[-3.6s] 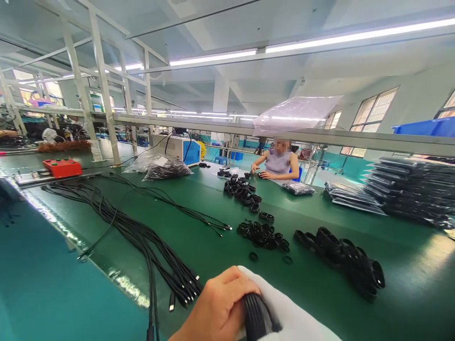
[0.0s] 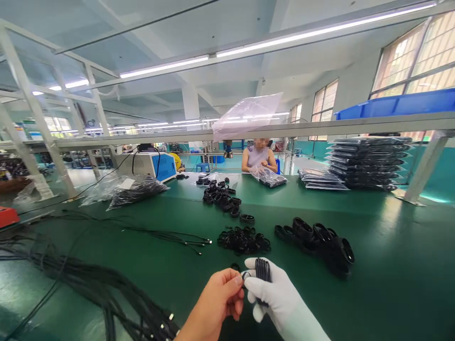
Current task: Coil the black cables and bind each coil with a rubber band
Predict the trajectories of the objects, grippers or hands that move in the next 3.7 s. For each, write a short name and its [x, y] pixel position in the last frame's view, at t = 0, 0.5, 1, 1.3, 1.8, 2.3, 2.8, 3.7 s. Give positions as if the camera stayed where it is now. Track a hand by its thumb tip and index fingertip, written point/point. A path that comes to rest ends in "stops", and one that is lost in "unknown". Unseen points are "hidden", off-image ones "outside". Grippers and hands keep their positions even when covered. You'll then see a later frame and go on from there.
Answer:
coiled black cable: [262, 278] [258, 280] [254, 283] [243, 305] [247, 293] [256, 297] [248, 323] [235, 296]
black rubber band: [245, 277] [242, 289] [239, 301] [237, 309] [239, 306] hidden hidden hidden

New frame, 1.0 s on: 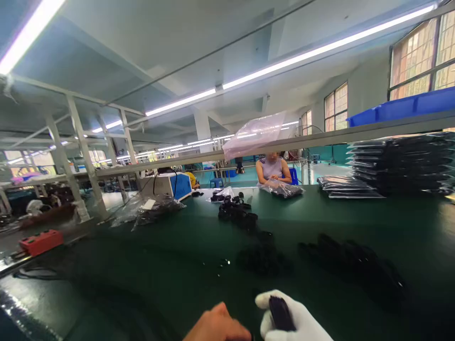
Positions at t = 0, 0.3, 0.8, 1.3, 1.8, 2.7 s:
coiled black cable: [282, 314] outside [275, 327] [284, 333] outside [260, 330]
black rubber band: [265, 336] outside outside hidden hidden hidden
left hand: outside/[250, 328] outside/[267, 313] outside [251, 312]/[256, 294] [248, 333]/[277, 323] [254, 309]/[254, 304]
right hand: outside/[252, 304] outside/[243, 311] outside/[256, 319] outside/[259, 318] [267, 331]/outside outside/[245, 310]

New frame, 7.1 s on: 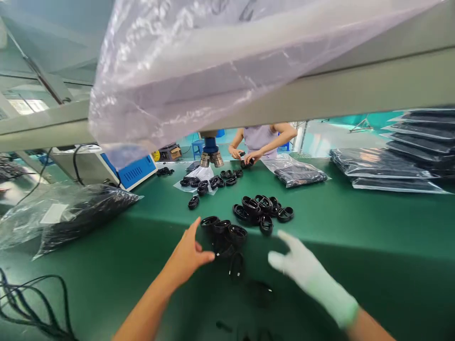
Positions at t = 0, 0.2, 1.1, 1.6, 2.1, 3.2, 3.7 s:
small pile of coiled black cables: [225, 239] [225, 234] [215, 256] stops
left hand: [217, 250]/[205, 217] [225, 284]/[213, 234] outside outside outside unknown
right hand: [269, 254]/[273, 228] [257, 294]/[249, 243] [288, 265]/[288, 257] outside outside outside outside

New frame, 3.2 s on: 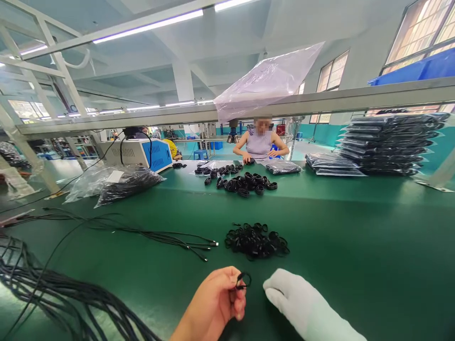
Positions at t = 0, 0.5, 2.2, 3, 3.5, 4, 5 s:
black rubber band: hidden hidden hidden [268, 275] [253, 282] [242, 287] hidden
left hand: [242, 277]/[238, 284] [251, 289]/[255, 285] [248, 275]/[239, 275] [240, 279]/[240, 288] [254, 276]/[249, 284] [234, 285]/[234, 298] [237, 264]/[242, 262]
right hand: [267, 276]/[268, 285] [252, 292]/[259, 300] [246, 267]/[247, 277] [265, 268]/[265, 278] [259, 276]/[254, 282] [266, 273]/[266, 289] unknown

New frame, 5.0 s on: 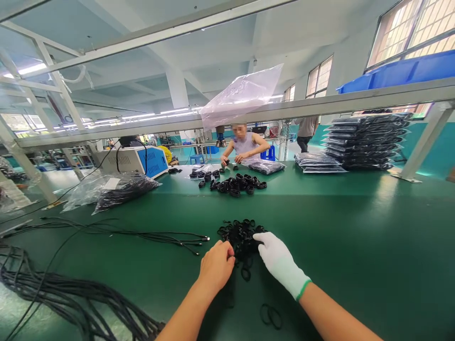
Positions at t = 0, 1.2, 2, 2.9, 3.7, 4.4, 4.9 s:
black rubber band: hidden [246, 267] [251, 273] [250, 276] [241, 276] [245, 282] [247, 283]
left hand: [230, 260]/[235, 258] [239, 263]/[242, 270] [246, 271]/[251, 277] [250, 270]/[246, 279] [235, 275]/[239, 280] [231, 283]/[238, 289] [233, 283]/[239, 286]

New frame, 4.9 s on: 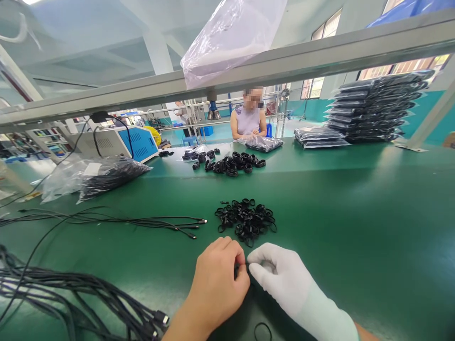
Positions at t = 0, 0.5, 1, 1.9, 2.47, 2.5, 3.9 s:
black rubber band: [247, 264] [255, 256] [253, 260] [218, 271] hidden hidden hidden
left hand: [232, 265]/[239, 269] [244, 252]/[249, 261] [244, 255]/[253, 263] [210, 256]/[212, 268] [210, 234]/[215, 237] [212, 232]/[216, 233] [241, 235]/[243, 240]
right hand: [255, 267]/[250, 267] [258, 251]/[255, 266] [258, 259]/[263, 276] [256, 258]/[270, 273] [255, 246]/[263, 261] [255, 246]/[263, 261] [259, 245]/[258, 245]

